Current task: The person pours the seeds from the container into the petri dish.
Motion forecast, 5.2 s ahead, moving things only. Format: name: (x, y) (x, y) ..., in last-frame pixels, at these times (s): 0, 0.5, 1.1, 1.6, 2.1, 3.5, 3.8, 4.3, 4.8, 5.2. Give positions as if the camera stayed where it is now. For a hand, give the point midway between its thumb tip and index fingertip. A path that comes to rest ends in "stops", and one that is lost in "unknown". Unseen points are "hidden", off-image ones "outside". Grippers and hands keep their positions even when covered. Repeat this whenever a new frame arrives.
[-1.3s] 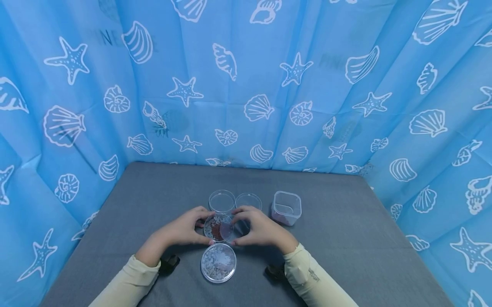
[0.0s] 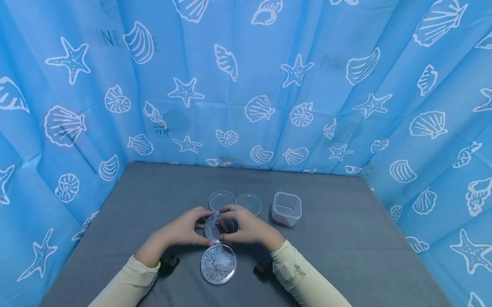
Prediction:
left hand: (219, 227) (218, 227) (218, 229) (216, 229) (207, 214) (223, 198) (223, 200) stops
right hand: (223, 229) (222, 228) (240, 220) (267, 213) (287, 212) (299, 206) (298, 206) stops

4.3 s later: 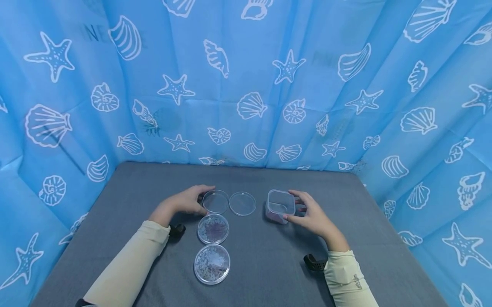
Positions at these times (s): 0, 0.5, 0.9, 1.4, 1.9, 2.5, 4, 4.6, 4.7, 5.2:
clear square plastic seed container: (280, 206) (280, 206) (279, 206) (273, 197) (260, 191) (239, 189) (227, 189) stops
right hand: (291, 203) (292, 202) (288, 203) (282, 196) (268, 189) (247, 187) (232, 188) stops

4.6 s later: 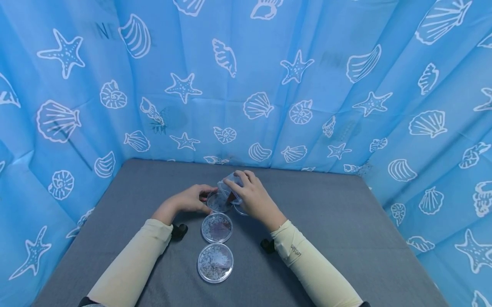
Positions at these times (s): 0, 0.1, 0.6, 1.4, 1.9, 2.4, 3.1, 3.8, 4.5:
clear square plastic seed container: (231, 188) (231, 189) (231, 189) (248, 186) (275, 188) (284, 198) stops
right hand: (236, 188) (236, 188) (237, 188) (257, 184) (283, 187) (295, 196) (268, 194) (250, 203) (251, 205)

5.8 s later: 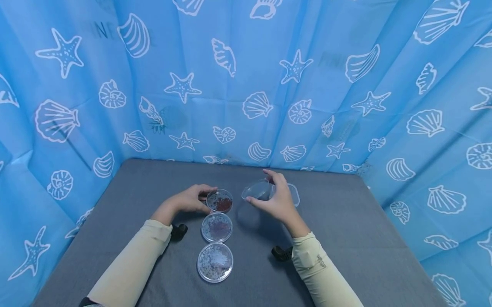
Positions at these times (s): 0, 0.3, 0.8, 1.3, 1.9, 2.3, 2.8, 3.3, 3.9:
clear round petri dish lid: (256, 192) (258, 189) (264, 188) (256, 193) (240, 204) (232, 202) (226, 200) (222, 199) (220, 199)
right hand: (260, 184) (264, 182) (263, 187) (251, 193) (240, 207) (232, 206) (229, 205) stops

